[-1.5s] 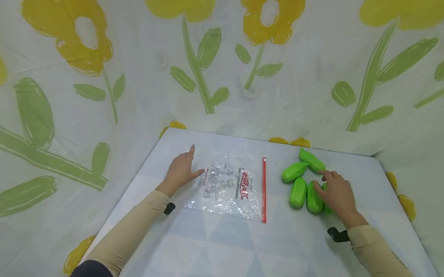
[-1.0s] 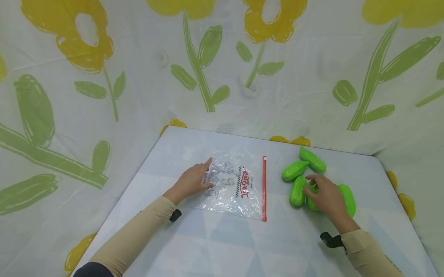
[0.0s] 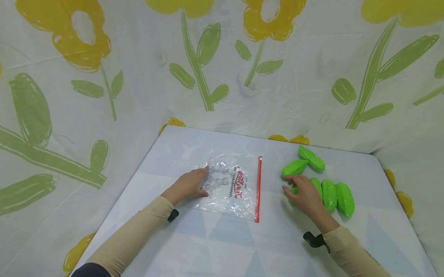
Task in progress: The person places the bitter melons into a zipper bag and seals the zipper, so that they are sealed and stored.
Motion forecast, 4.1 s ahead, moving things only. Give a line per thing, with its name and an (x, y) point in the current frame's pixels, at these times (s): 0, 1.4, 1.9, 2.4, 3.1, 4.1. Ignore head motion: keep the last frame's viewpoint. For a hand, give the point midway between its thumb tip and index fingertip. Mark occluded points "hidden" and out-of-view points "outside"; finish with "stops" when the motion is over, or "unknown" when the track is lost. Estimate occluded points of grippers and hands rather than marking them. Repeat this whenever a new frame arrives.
clear zipper bag with red seal: (225, 185) hidden (220, 185) (220, 186) (218, 185) (216, 184)
right hand: (283, 184) (258, 188) (255, 187) (252, 188) (249, 187) (249, 185)

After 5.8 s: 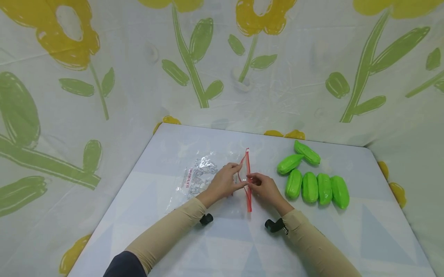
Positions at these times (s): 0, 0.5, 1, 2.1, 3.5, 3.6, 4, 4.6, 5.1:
clear zipper bag with red seal: (213, 180) (214, 178) (214, 177) (215, 177) (219, 173) (219, 173) (219, 173) (218, 171) (215, 171)
left hand: (244, 174) (235, 167) (234, 168) (241, 173) (240, 167) stops

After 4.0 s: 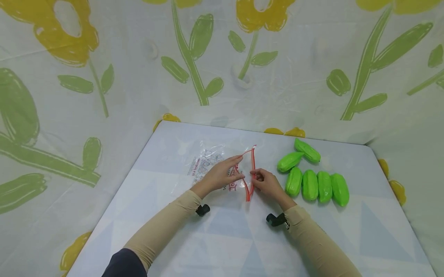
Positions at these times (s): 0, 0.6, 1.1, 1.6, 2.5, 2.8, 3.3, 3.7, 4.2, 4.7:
green bitter melon: (293, 182) (293, 182) (293, 182) (293, 182) (293, 182) (293, 182) (293, 182) (293, 181) (293, 181) (283, 183)
right hand: (250, 177) (250, 175) (250, 175) (256, 176) (276, 173) (286, 174) (294, 179) (294, 181) (290, 184) (280, 188)

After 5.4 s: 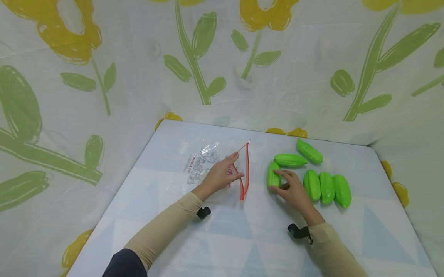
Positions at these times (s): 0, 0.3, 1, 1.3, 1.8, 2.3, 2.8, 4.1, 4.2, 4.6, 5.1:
clear zipper bag with red seal: (212, 168) (212, 167) (213, 168) (213, 168) (214, 168) (215, 168) (218, 169) stops
green bitter melon: (273, 177) (272, 176) (271, 176) (271, 175) (267, 174) (263, 172) (259, 172) (253, 173) stops
right hand: (271, 179) (270, 178) (270, 177) (271, 177) (268, 177) (264, 177) (259, 177) (253, 176) stops

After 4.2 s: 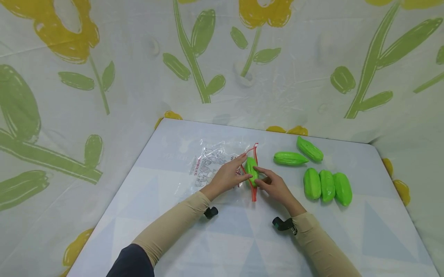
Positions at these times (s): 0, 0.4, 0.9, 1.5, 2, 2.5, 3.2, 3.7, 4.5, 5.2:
green bitter melon: (312, 184) (312, 184) (312, 184) (312, 184) (312, 184) (312, 184) (312, 184) (312, 184) (312, 184) (300, 181)
right hand: (253, 175) (252, 175) (253, 176) (255, 176) (261, 177) (272, 178) (297, 177) (308, 179) (313, 185) (298, 183)

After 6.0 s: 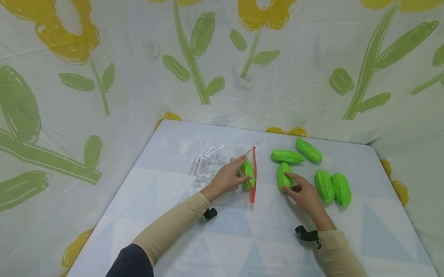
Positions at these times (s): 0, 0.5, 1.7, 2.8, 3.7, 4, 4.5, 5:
green bitter melon: (284, 178) (283, 177) (277, 176) (263, 177) (259, 176) (258, 176) stops
right hand: (284, 181) (282, 180) (277, 180) (264, 184) (259, 181) stops

